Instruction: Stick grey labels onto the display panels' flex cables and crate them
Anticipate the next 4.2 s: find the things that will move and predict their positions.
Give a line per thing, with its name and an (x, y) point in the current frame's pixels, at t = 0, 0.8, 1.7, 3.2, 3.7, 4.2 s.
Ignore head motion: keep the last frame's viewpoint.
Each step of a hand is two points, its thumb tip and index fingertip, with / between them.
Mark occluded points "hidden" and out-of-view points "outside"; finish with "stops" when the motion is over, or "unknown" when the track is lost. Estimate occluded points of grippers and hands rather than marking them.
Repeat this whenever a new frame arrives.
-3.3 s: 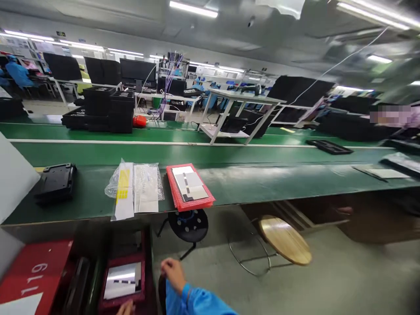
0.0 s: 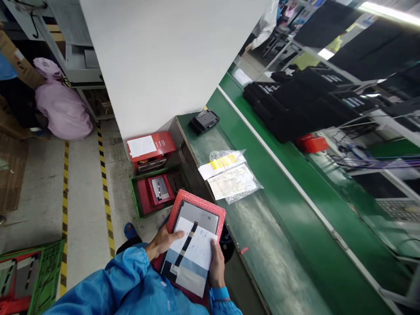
stack of display panels in red sleeves with paper slip: (192, 245) (165, 208) (164, 190) (161, 192) stops
right hand: (211, 237)/(205, 236) (173, 194)/(170, 196) (169, 184)/(169, 187) (168, 186)/(169, 187) stops

